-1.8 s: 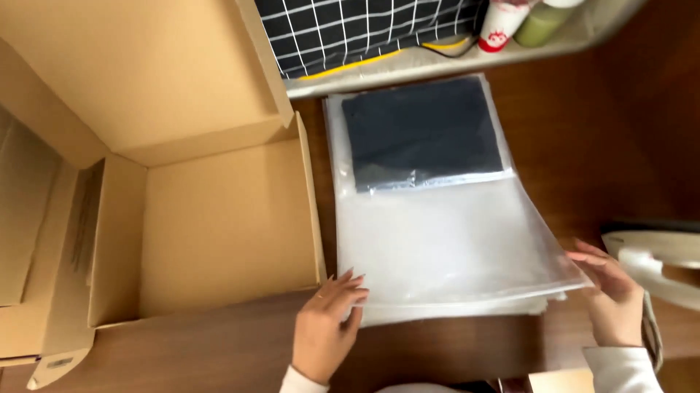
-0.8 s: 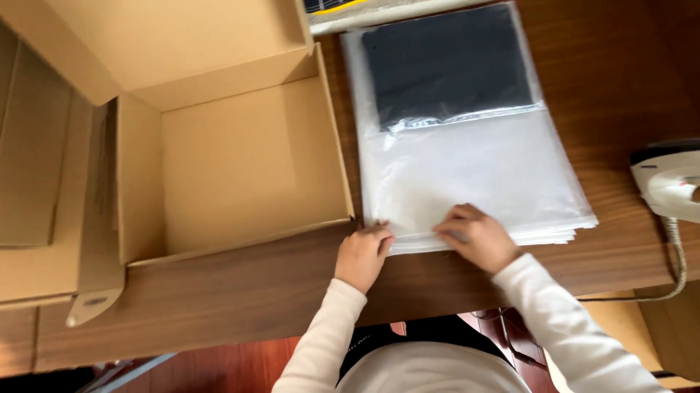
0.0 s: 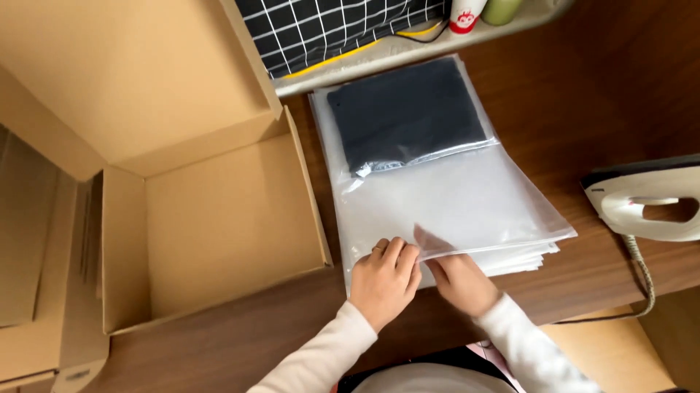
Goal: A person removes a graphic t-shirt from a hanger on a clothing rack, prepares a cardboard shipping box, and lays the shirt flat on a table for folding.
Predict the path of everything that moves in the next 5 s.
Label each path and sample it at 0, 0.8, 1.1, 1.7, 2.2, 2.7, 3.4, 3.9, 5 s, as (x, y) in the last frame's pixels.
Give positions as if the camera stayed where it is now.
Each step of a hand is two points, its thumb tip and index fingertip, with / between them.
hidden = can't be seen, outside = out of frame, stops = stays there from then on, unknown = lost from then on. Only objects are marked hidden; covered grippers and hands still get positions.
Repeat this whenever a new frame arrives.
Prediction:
black graphic t-shirt: (406, 115) (412, 125) (428, 188) outside (571, 285) (434, 190) (422, 195) stops
single clear plastic bag: (427, 169) (421, 204) (414, 203) (412, 174) stops
left hand: (408, 258)/(408, 258) (389, 100)/(377, 88) (395, 118)/(379, 91) (397, 122)/(396, 101) (444, 227)/(460, 224) (395, 205)/(378, 191) (396, 109)/(385, 87) (345, 127)/(325, 113) (430, 325)/(415, 283)
right hand: (430, 258)/(416, 243) (430, 160)/(429, 169) (459, 230)/(459, 240) outside (694, 274)/(654, 253) (500, 162)/(490, 156) (404, 106)/(396, 87) (457, 98)/(458, 79) (468, 299)/(451, 288)

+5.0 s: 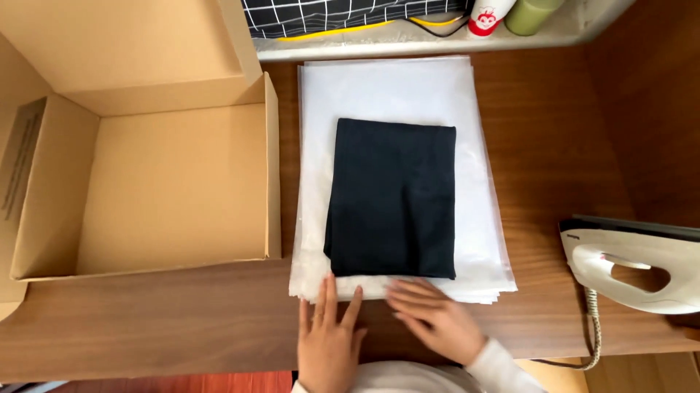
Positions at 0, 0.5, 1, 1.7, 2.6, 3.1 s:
black graphic t-shirt: (394, 199) (401, 202) (389, 201) outside outside outside
left hand: (364, 331)/(359, 286) (354, 227)/(328, 209) (336, 284)/(325, 248) outside outside outside
right hand: (405, 315)/(391, 300) (465, 220)/(475, 207) (429, 206)/(414, 164) outside outside outside

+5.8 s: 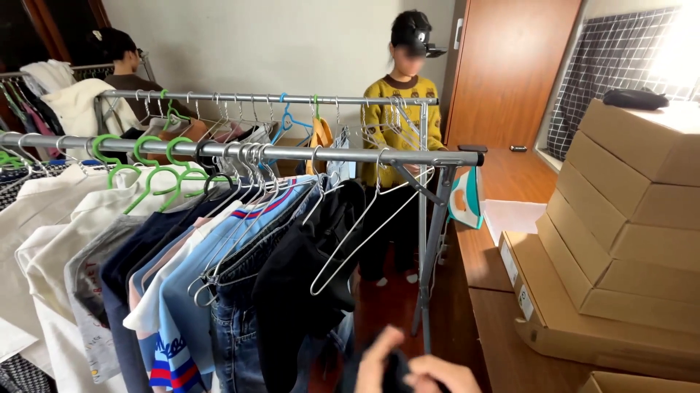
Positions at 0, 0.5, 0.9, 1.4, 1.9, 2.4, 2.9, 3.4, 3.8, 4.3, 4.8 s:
black graphic t-shirt: (388, 373) (412, 379) (376, 392) outside outside outside outside outside outside outside outside
white wire hanger: (372, 224) (372, 224) (372, 224) (372, 224) (372, 224) (366, 262) outside outside outside outside outside
left hand: (408, 367)/(395, 330) (412, 380)/(418, 368) (379, 392)/(361, 361) (227, 386)/(254, 358) (224, 375)/(251, 342) (199, 392)/(220, 357) (199, 392)/(204, 363) outside outside outside outside

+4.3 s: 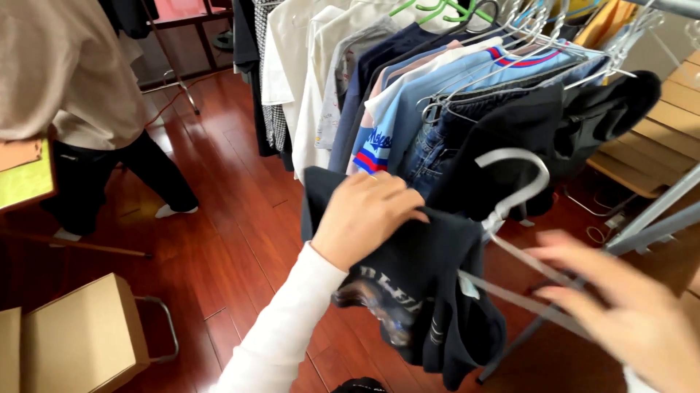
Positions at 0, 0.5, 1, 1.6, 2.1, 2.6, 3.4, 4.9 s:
black graphic t-shirt: (410, 278) (370, 250) (355, 253) (446, 280) (527, 327) (591, 344) (549, 227) hidden
white wire hanger: (492, 257) (466, 191) (425, 212) (485, 244) (657, 299) (682, 313) (642, 109) hidden
left hand: (427, 211)/(408, 207) (397, 160)/(388, 156) (363, 176)/(366, 171) (434, 217)/(437, 206) (475, 212)/(469, 211) (545, 254)/(539, 218) (533, 211)/(541, 210) outside
right hand: (548, 297)/(536, 261) (432, 344)/(440, 320) (460, 306)/(465, 298) (554, 273)/(565, 267) outside outside (602, 137)/(611, 121) outside

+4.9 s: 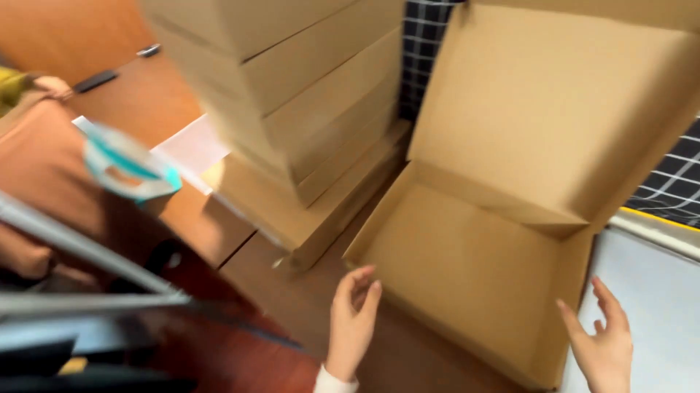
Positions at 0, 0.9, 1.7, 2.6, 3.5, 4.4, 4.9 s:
cardboard mailer box: (492, 235) (471, 215) (445, 270) (463, 250) (452, 238) (405, 364) outside
left hand: (375, 285)/(374, 270) (393, 128)/(406, 133) (332, 273)/(333, 268) (316, 185)/(332, 163) (323, 178)/(346, 178) (263, 327)/(287, 312) (268, 377)/(278, 363)
right hand: (562, 306)/(592, 282) (578, 302)/(582, 295) (559, 379)/(558, 379) outside (686, 316)/(689, 284) outside outside

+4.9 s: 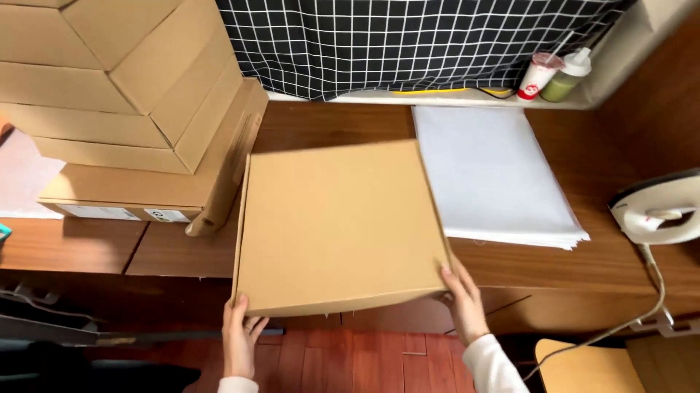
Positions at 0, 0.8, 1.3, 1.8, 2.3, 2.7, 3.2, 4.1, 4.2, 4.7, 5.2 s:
cardboard mailer box: (339, 229) outside outside outside outside outside hidden hidden hidden hidden hidden
stack of clear plastic bags: (492, 172) (492, 172) (492, 172) (492, 172) (492, 172) (492, 172) (492, 172) (488, 179) (492, 189) (509, 240) (524, 193)
left hand: (245, 298)/(247, 293) (669, 325)/(658, 297) outside outside outside outside (503, 253)/(497, 245) (454, 242)/(463, 248) (468, 257)/(474, 270) (444, 177)/(421, 174) (441, 137)/(444, 145)
right hand: (445, 270)/(447, 250) outside outside outside outside outside (618, 274)/(592, 267) (508, 222)/(514, 228) (520, 238)/(522, 237) (610, 278)/(591, 300) (607, 234)/(612, 233)

